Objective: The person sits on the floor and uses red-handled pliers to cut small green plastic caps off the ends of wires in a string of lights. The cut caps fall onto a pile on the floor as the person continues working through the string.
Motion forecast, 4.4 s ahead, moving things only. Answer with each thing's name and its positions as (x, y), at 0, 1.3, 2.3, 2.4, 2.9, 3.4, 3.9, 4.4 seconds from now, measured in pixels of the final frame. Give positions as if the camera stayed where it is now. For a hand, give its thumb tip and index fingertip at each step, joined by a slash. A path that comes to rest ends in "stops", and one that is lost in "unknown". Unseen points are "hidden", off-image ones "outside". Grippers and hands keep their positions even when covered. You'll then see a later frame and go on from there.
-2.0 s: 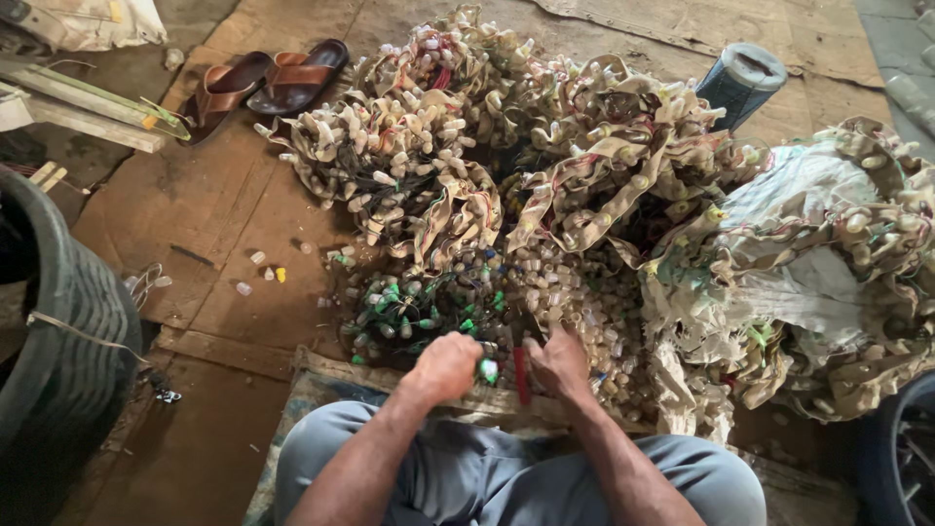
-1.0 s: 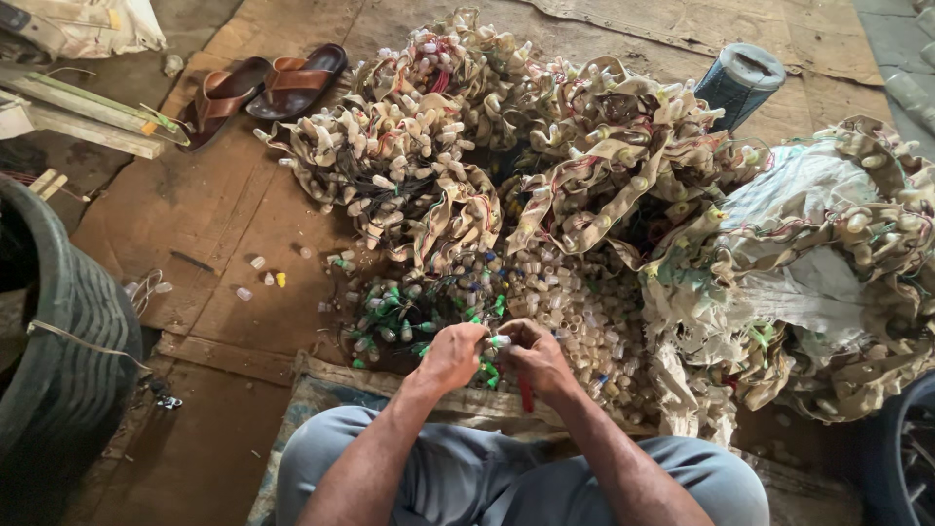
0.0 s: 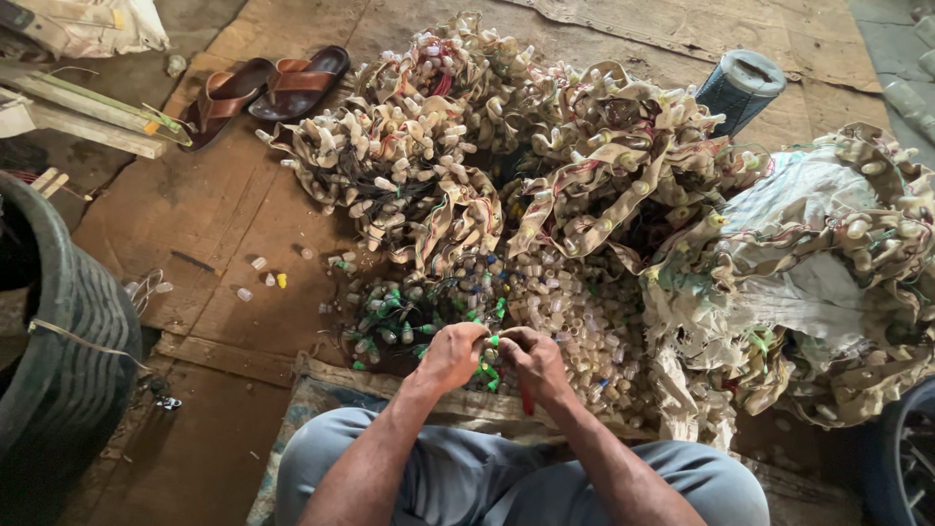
red-handled pliers: (526, 387) (525, 344) (498, 353) (497, 351) (496, 354) (494, 355) (526, 344) (513, 387)
left hand: (482, 340)/(485, 337) (468, 305)/(467, 304) (458, 314)/(456, 311) (458, 314)/(454, 311) (453, 313)/(449, 314) (457, 306)/(456, 306) (452, 293)/(450, 291) (469, 304)/(463, 300)
right hand: (502, 341)/(498, 339) (530, 377)/(524, 363) (512, 393)/(502, 377) (508, 389)/(502, 377) (506, 386)/(496, 375) (493, 366)/(496, 385) (519, 343)/(519, 359) (503, 357)/(525, 332)

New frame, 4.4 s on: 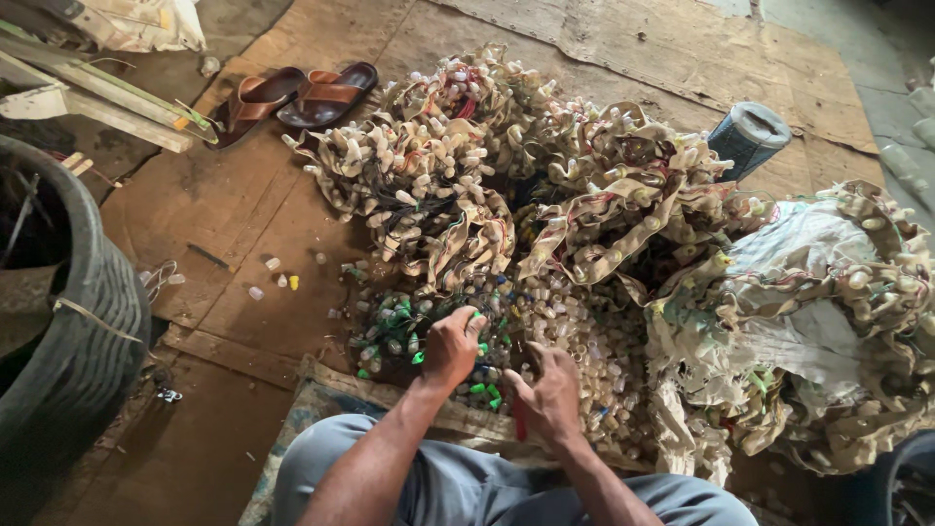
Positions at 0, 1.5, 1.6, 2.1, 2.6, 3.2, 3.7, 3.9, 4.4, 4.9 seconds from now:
red-handled pliers: (520, 402) (530, 371) (526, 374) (504, 371) (508, 370) (508, 365) (541, 351) (542, 358) (537, 385) (543, 415)
string of lights with green caps: (428, 336) (425, 336) (425, 336) (422, 337) (422, 337) (422, 335) (428, 339) (432, 338) (424, 336) (458, 322)
left hand: (482, 317)/(475, 312) (487, 332)/(485, 323) (482, 327)/(480, 319) (467, 313)/(463, 306) (468, 319)/(469, 316) (472, 318)/(471, 311) (472, 321)/(472, 322) (450, 326)/(447, 322) (426, 380)/(425, 369) (426, 300)/(420, 298)
right hand: (512, 372)/(534, 348) (521, 386)/(542, 389) (521, 386)/(530, 403) (511, 413)/(503, 393) (525, 402)/(518, 391) (501, 377)/(502, 391) (537, 367)/(529, 362) (538, 377)/(535, 381) (547, 373)/(554, 369) (535, 364)/(549, 358)

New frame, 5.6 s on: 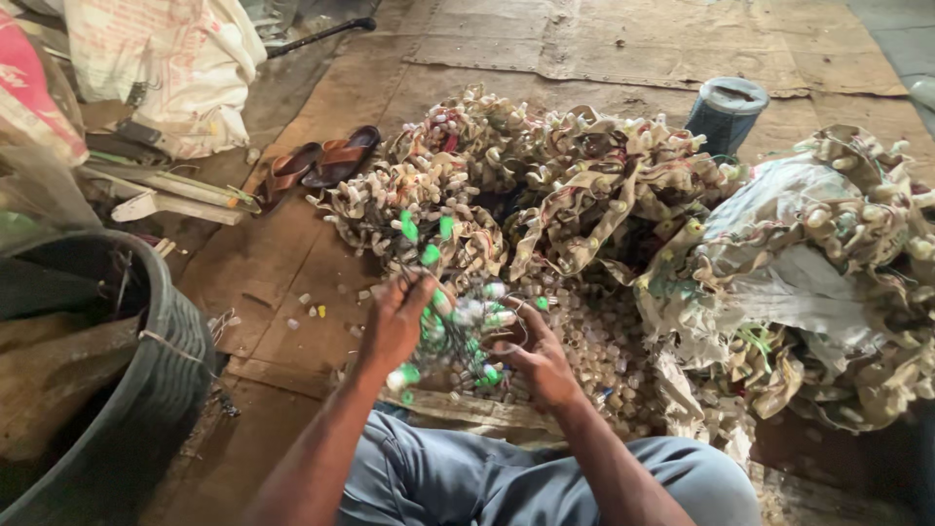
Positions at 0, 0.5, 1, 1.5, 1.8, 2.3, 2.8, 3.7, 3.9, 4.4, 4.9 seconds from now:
red-handled pliers: (522, 387) (522, 387) (522, 387) (522, 387) (522, 387) (522, 387) (522, 387) (522, 387) (522, 387) (538, 370) (527, 349)
string of lights with green caps: (456, 321) (448, 353) (429, 362) (425, 355) (427, 352) (426, 352) (425, 353) (431, 355) stops
left hand: (427, 281)/(436, 297) (393, 318)/(392, 329) (479, 367)/(484, 345) (479, 354)/(478, 350) (474, 346)/(473, 346) (478, 345)/(477, 346) (478, 348)/(475, 353) (480, 353)/(481, 337) (475, 341)/(475, 339) (463, 332)/(465, 332) (458, 328)/(461, 328)
right hand: (503, 344)/(506, 304) (508, 334)/(503, 333) (499, 334)/(500, 361) (494, 329)/(506, 364) (494, 344)/(493, 331) (496, 346)/(490, 334) (520, 340)/(512, 319) (509, 331)/(504, 340) (528, 322)/(523, 336) (548, 375)/(558, 375) (529, 364)/(529, 366)

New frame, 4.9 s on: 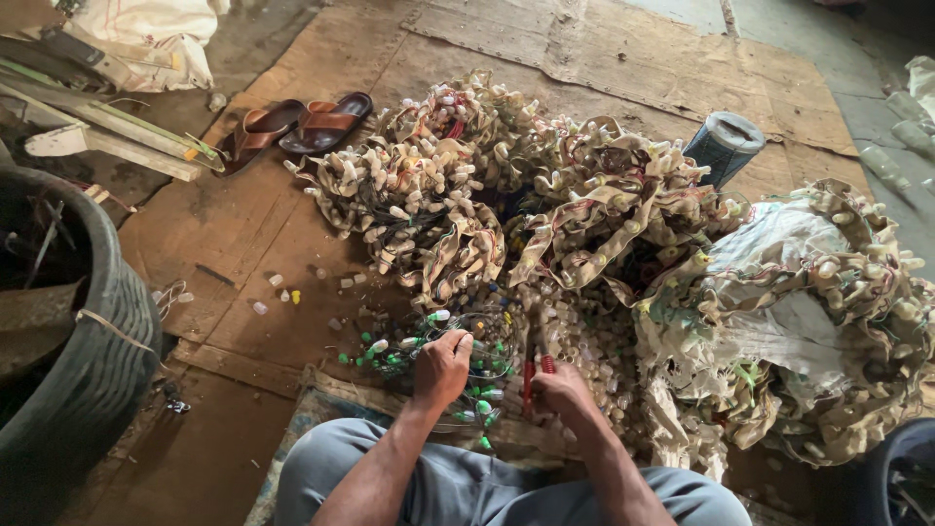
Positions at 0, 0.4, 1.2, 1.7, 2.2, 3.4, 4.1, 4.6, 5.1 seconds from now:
red-handled pliers: (536, 364) (525, 362) (494, 384) (499, 381) (536, 364) (512, 408) stops
left hand: (469, 335)/(469, 335) (462, 328)/(461, 328) (456, 330)/(457, 331) (457, 335)/(457, 336) (471, 342)/(462, 345) (484, 346)/(485, 341) (487, 361)/(489, 359) (489, 362)/(492, 358) (494, 360)/(495, 351)
right hand: (530, 377)/(529, 379) (523, 395)/(510, 398) (496, 412)/(503, 418) (490, 403)/(514, 407) (526, 365)/(529, 384) (503, 358)/(492, 349) (512, 364)/(511, 347) (517, 367)/(508, 351) (513, 354)/(508, 354)

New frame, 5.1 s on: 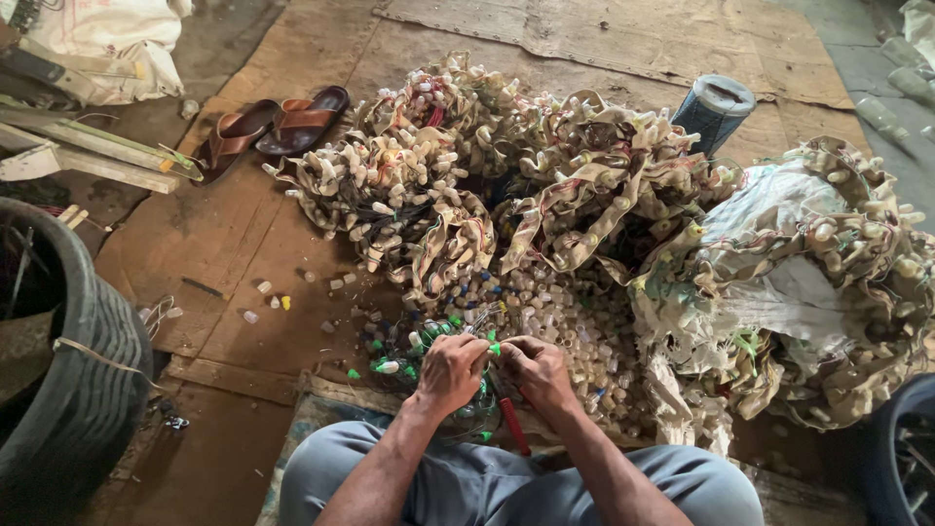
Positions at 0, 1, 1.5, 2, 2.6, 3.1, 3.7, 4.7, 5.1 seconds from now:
red-handled pliers: (507, 400) (507, 403) (529, 380) (504, 359) (492, 370) (493, 366) (521, 354) (505, 389) (505, 389)
left hand: (487, 355)/(487, 346) (469, 334)/(467, 326) (452, 323)/(449, 317) (449, 318)/(446, 311) (451, 323)/(449, 315) (451, 320)/(449, 313) (458, 347)/(441, 336) (490, 358)/(492, 347) (483, 355)/(487, 348)
right hand: (507, 347)/(502, 347) (513, 401)/(517, 400) (522, 400)/(527, 408) (500, 396)/(499, 383) (502, 410)/(495, 395) (480, 378)/(491, 392) (518, 363)/(518, 365) (503, 336)/(508, 372) (500, 347)/(494, 339)

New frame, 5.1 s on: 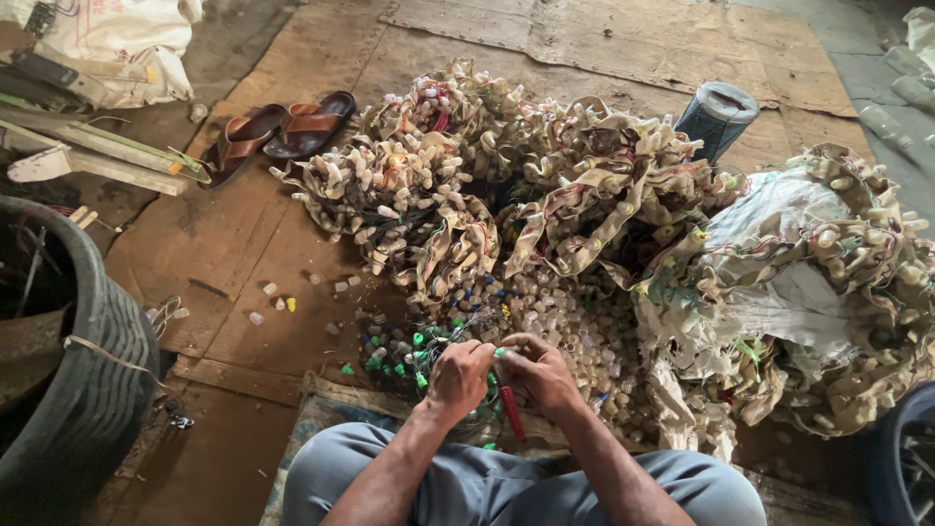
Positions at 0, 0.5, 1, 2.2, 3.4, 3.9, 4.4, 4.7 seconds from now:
red-handled pliers: (508, 392) (508, 392) (508, 392) (511, 361) (498, 375) (503, 372) (537, 355) (525, 368)
left hand: (487, 357)/(491, 350) (491, 357)/(492, 350) (488, 355)/(487, 345) (450, 315)/(450, 316) (455, 324)/(457, 328) (456, 328)/(458, 327) (453, 317)/(452, 314) (452, 320)/(447, 312)
right hand: (504, 349)/(499, 341) (509, 346)/(503, 339) (517, 343)/(510, 345) (520, 400)/(510, 387) (512, 400)/(509, 397) (496, 389)/(507, 390) (525, 357)/(536, 379) (520, 374)/(522, 374)

